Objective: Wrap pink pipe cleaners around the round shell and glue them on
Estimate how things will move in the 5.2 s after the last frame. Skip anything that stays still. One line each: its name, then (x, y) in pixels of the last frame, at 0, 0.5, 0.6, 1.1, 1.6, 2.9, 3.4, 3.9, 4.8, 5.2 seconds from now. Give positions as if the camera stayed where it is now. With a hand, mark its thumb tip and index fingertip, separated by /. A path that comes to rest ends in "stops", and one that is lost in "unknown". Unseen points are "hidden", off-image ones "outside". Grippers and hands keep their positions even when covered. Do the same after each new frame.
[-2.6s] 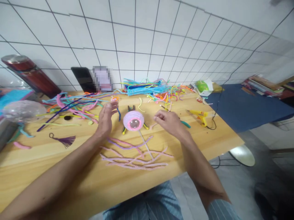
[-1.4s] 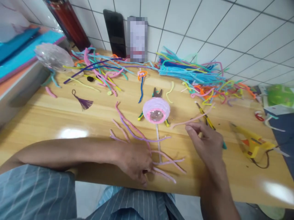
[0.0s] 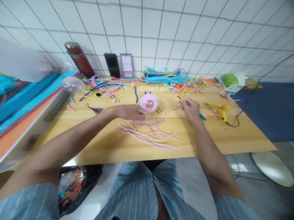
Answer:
round shell wrapped in pink and lilac pipe cleaners: (149, 103) (149, 103) (149, 103) (149, 103) (149, 103) (148, 103) (150, 103) (148, 97) (152, 98) (155, 98)
pale pink pipe cleaner: hidden hidden hidden (157, 131) (159, 129) (173, 104) (173, 105) stops
left hand: (144, 119)/(138, 121) (141, 134)/(139, 135) (148, 139)/(148, 136) (153, 134)/(150, 136) (152, 134)/(150, 136) (143, 109)/(139, 101) (149, 106)/(143, 99) (148, 104)/(138, 86) (150, 108)/(141, 89) (150, 108)/(143, 92)
right hand: (181, 100)/(180, 105) (176, 102)/(176, 107) (175, 103)/(175, 108) (162, 134)/(164, 135) (168, 125)/(173, 130) (174, 101)/(174, 102) (155, 102)/(156, 97) (150, 102)/(155, 87) (157, 102)/(157, 93) (162, 97)/(156, 93)

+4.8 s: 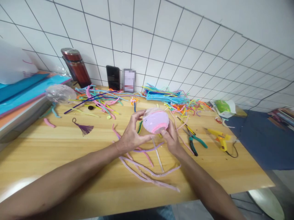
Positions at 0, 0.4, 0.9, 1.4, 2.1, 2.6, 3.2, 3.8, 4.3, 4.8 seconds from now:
left hand: (154, 135)/(145, 112) (154, 136)/(147, 116) (148, 124)/(145, 115) (148, 125)/(147, 116) (148, 124)/(148, 117) (146, 124)/(148, 115) (153, 133)/(146, 115) (153, 133)/(145, 114) (146, 126)/(145, 117) (149, 128)/(145, 120)
right hand: (162, 129)/(161, 116) (168, 124)/(159, 115) (157, 133)/(157, 118) (157, 130)/(158, 118) (158, 129)/(161, 116) (157, 129)/(164, 115) (154, 133)/(163, 116) (157, 129)/(159, 117) (159, 125)/(158, 118) (160, 123)/(159, 119)

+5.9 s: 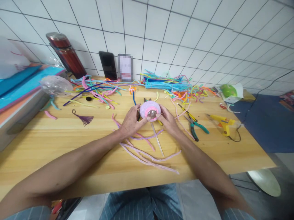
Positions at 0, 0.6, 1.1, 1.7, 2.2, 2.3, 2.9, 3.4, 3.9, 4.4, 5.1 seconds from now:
pale pink pipe cleaner: (181, 124) (181, 124) (181, 124) (181, 124) (180, 118) (180, 119) (176, 106) (182, 113) (179, 127) (188, 136) (173, 112)
left hand: (149, 118)/(142, 105) (146, 113)/(140, 102) (155, 153)/(150, 157) (155, 151)/(149, 156) (155, 151)/(149, 155) (155, 151)/(149, 155) (160, 135)/(158, 135) (159, 136)/(152, 144) (159, 139)/(150, 147) (159, 139)/(156, 141) (147, 121)/(150, 102)
right hand: (156, 114)/(156, 104) (159, 111)/(160, 103) (200, 103)/(197, 108) (188, 126)/(187, 127) (182, 125)/(182, 127) (182, 124)/(183, 127) (171, 116)/(172, 117) (177, 115)/(174, 116) (190, 111)/(194, 109) (168, 134)/(165, 139) (165, 105)/(163, 108)

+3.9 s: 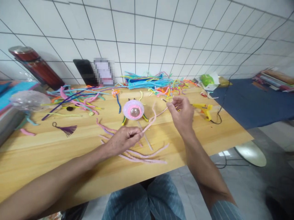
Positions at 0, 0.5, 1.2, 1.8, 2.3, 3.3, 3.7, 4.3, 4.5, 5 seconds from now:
pale pink pipe cleaner: (154, 119) (162, 125) (152, 107) (151, 108) (151, 108) (152, 105) (156, 102) (158, 107) stops
left hand: (142, 134)/(135, 143) (142, 134)/(140, 137) (133, 120)/(131, 102) (132, 118)/(130, 102) (131, 118)/(129, 102) (133, 120)/(128, 101) stops
right hand: (166, 103)/(170, 101) (149, 127)/(147, 133) (145, 102)/(145, 105) (145, 102)/(146, 108) (145, 104)/(144, 108) (149, 105)/(144, 107) (153, 111)/(148, 111) (142, 116)/(141, 104) stops

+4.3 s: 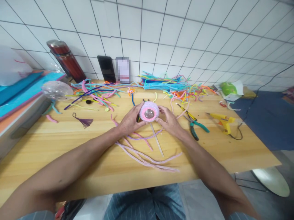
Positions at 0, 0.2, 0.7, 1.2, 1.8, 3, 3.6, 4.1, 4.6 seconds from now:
right hand: (156, 119)/(156, 106) (155, 119)/(155, 106) (154, 118)/(155, 105) (155, 117)/(157, 104) (164, 114)/(165, 103) (154, 127)/(154, 129) (158, 123)/(158, 124) (169, 120)/(169, 122) (224, 126)/(231, 127)

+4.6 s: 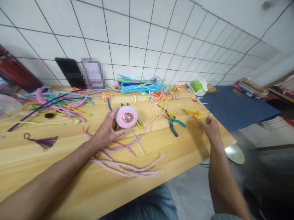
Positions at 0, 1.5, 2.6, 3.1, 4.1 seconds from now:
yellow hot glue gun: (196, 114) (153, 111) (159, 104) (152, 111) (150, 112)
left hand: (127, 129)/(118, 107) (135, 130)/(122, 104) (132, 125)/(124, 106) stops
right hand: (197, 119)/(202, 119) (146, 117)/(147, 117) (150, 112)/(150, 109) (146, 114)/(143, 111) (144, 115)/(143, 114)

